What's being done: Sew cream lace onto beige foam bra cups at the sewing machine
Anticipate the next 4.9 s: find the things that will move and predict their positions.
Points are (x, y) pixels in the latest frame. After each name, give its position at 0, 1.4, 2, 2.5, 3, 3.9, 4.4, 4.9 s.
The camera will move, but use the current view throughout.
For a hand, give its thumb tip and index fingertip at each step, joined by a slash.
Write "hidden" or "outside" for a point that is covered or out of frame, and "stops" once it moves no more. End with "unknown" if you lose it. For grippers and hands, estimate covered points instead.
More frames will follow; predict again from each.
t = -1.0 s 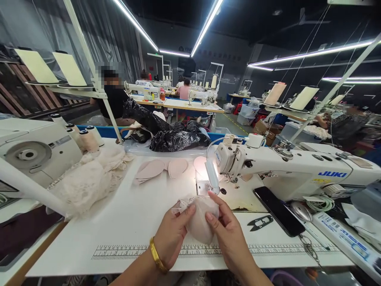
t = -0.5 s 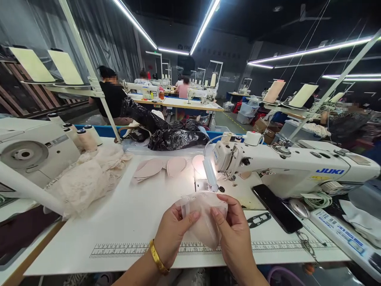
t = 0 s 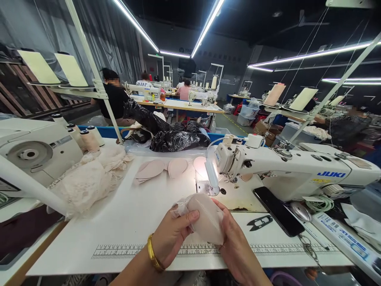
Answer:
beige foam bra cup with cream lace: (205, 218) (207, 208) (207, 210) (213, 218) (217, 212) (216, 210) (214, 204) (214, 202)
left hand: (204, 207)/(208, 198) (207, 196)/(199, 198) (208, 191)/(213, 192) (203, 219)/(208, 229) (206, 211)/(212, 218) (207, 211)/(210, 215) unknown
right hand: (226, 211)/(217, 198) (223, 208)/(222, 194) (220, 214)/(223, 195) (219, 196)/(216, 205) (225, 193)/(220, 199) (229, 194)/(218, 193) (231, 194)/(220, 194) (232, 197)/(226, 202)

